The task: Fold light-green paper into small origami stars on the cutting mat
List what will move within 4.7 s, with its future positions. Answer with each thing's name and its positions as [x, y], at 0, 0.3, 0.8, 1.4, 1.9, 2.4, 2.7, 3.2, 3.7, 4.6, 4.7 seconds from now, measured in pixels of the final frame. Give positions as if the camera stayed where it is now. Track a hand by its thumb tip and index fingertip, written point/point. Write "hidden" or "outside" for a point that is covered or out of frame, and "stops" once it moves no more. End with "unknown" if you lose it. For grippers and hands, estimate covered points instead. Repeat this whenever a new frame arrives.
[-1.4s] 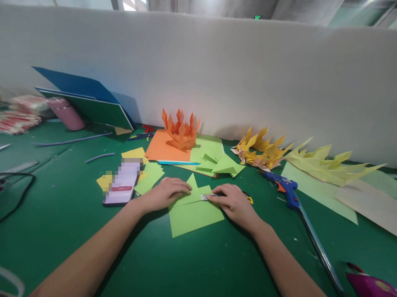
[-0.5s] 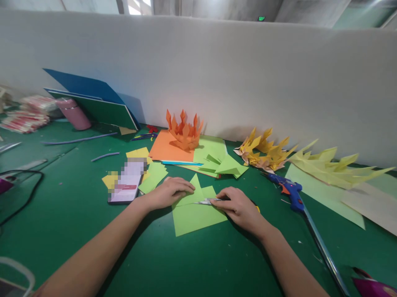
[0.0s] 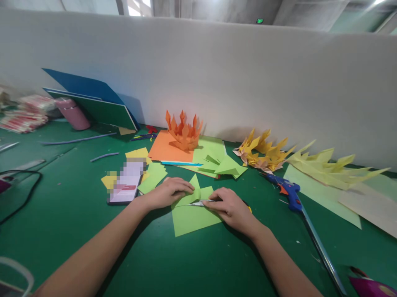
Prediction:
yellow and black utility knife: [221, 205] [215, 205] [209, 207] [201, 207] [232, 194] [236, 195] stops
light-green paper sheet: [196, 219] [196, 219] [196, 219] [196, 219] [196, 219] [196, 219] [196, 219] [196, 219] [196, 219] [200, 210] [200, 210]
folded light-green paper triangle: [194, 191] [194, 191] [193, 191] [193, 191] [188, 185] [194, 188] [194, 188] [169, 175] [157, 170] stops
light-green paper strip: [207, 192] [207, 192] [207, 192] [207, 192] [207, 192] [200, 203] [198, 201] [190, 203] [191, 202] [209, 153] [209, 153]
left hand: [187, 193]/[195, 195] [188, 193]/[195, 195] [187, 193]/[195, 195] [188, 191]/[195, 194] [191, 208]/[193, 186] [190, 206]/[204, 195] [186, 198]/[199, 194] [158, 177]/[169, 176] [177, 181]/[178, 179] [195, 200]/[194, 181] [199, 217]/[198, 186]
right hand: [209, 206]/[200, 204] [204, 206]/[196, 205] [199, 208]/[192, 207] [205, 209]/[192, 207] [220, 189]/[213, 184] [206, 198]/[196, 183] [207, 199]/[195, 189] [203, 202]/[198, 195] [206, 201]/[199, 192] [224, 186]/[219, 174] [216, 193]/[206, 190]

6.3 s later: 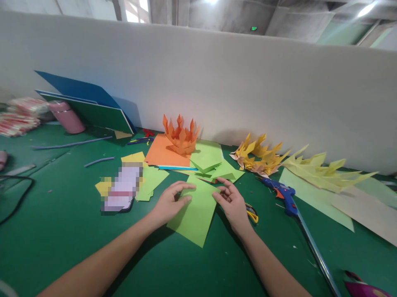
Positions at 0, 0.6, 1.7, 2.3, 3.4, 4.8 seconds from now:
light-green paper sheet: [195, 211] [198, 213] [203, 218] [203, 216] [205, 219] [206, 233]
left hand: [189, 197]/[194, 188] [196, 195]/[191, 202] [199, 206]/[198, 204] [198, 206]/[194, 194] [199, 211]/[197, 198] [200, 215]/[201, 212]
right hand: [213, 192]/[217, 179] [203, 203]/[198, 205] [198, 209]/[200, 214] [196, 209]/[202, 210] [197, 201]/[200, 208] [202, 198]/[204, 204]

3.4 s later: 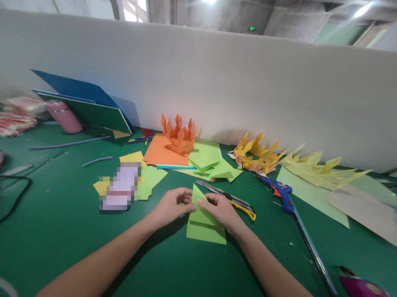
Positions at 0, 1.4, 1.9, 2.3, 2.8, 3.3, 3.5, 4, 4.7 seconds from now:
light-green paper sheet: [203, 217] [204, 231] [203, 235] [203, 235] [204, 236] [204, 237] [204, 238] [198, 239] [196, 224]
left hand: [198, 210]/[195, 197] [198, 214]/[199, 211] [198, 216]/[202, 213] [197, 216]/[202, 213] [194, 219]/[205, 212] [196, 222]/[205, 212] [202, 218]/[204, 212] [198, 216]/[204, 212] [193, 204]/[196, 201]
right hand: [196, 200]/[198, 207] [200, 197]/[203, 202] [199, 198]/[201, 203] [199, 198]/[202, 203] [202, 195]/[201, 201] [200, 197]/[201, 200] [200, 197]/[202, 199] [207, 190]/[208, 194] [197, 201]/[200, 193]

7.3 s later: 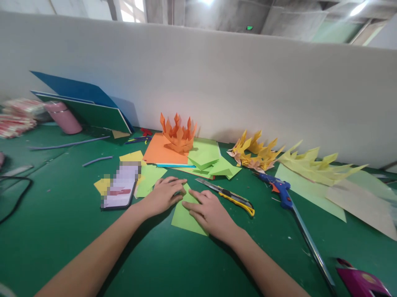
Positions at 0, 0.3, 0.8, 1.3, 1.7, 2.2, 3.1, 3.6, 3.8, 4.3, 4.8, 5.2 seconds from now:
light-green paper sheet: [187, 212] [188, 212] [190, 212] [194, 208] [192, 213] [195, 205] [199, 183] [191, 209] [187, 214] [188, 211] [189, 205] [190, 205]
left hand: [182, 197]/[183, 197] [181, 197]/[184, 196] [182, 196]/[191, 196] [177, 198]/[185, 191] [188, 196]/[191, 198] [182, 186]/[183, 191] [181, 181]/[184, 182] [180, 191]/[190, 198] [186, 197]/[193, 201] [190, 206]/[193, 202] [185, 190]/[190, 196] [188, 209]/[189, 201]
right hand: [189, 210]/[182, 204] [192, 209]/[195, 212] [203, 217]/[213, 230] [201, 203]/[203, 196] [200, 200]/[200, 205] [206, 196]/[206, 204] [225, 188]/[224, 185] [206, 205]/[195, 209] [201, 212]/[188, 216] [193, 222]/[191, 221] [193, 206]/[207, 214] [192, 206]/[201, 209]

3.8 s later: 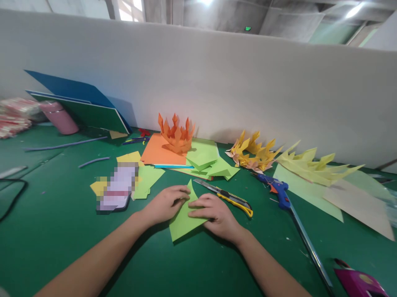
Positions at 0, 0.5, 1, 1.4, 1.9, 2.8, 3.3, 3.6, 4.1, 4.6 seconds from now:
light-green paper sheet: [185, 215] [186, 212] [187, 206] [188, 206] [189, 206] [189, 205] [189, 204] [189, 202] [191, 207] [192, 205]
left hand: [184, 199]/[191, 202] [189, 208]/[192, 204] [183, 191]/[188, 197] [186, 211]/[187, 202] [184, 210]/[191, 209] [184, 212]/[189, 210] [185, 210]/[189, 209] [185, 211]/[188, 210] [183, 211]/[190, 209] [185, 219]/[189, 206]
right hand: [199, 214]/[187, 218] [191, 224]/[189, 223] [192, 207]/[205, 215] [190, 208]/[200, 210] [195, 207]/[195, 198] [190, 223]/[183, 221] [180, 241]/[172, 227] [179, 238]/[173, 227] [206, 209]/[210, 219] [224, 198]/[216, 186]

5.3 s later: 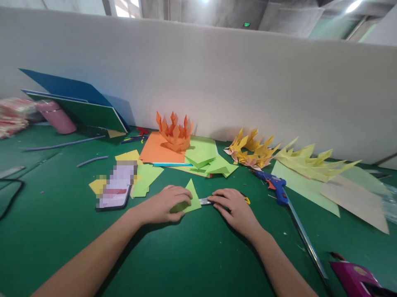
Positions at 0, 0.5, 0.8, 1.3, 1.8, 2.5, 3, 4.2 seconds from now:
yellow and black utility knife: [222, 200] [222, 201] [223, 203] [228, 206] [221, 209] [213, 212] [204, 214] [234, 197]
left hand: [184, 214]/[193, 209] [186, 203]/[193, 206] [185, 203]/[191, 206] [185, 203]/[192, 205] [184, 204]/[192, 205] [184, 203]/[192, 205] [185, 203]/[192, 205] [188, 211]/[197, 201]
right hand: [215, 203]/[206, 200] [215, 203]/[204, 203] [216, 205]/[205, 205] [219, 207]/[207, 207] [212, 210]/[201, 209] [203, 214]/[193, 214] [197, 217]/[187, 216] [198, 219]/[193, 191]

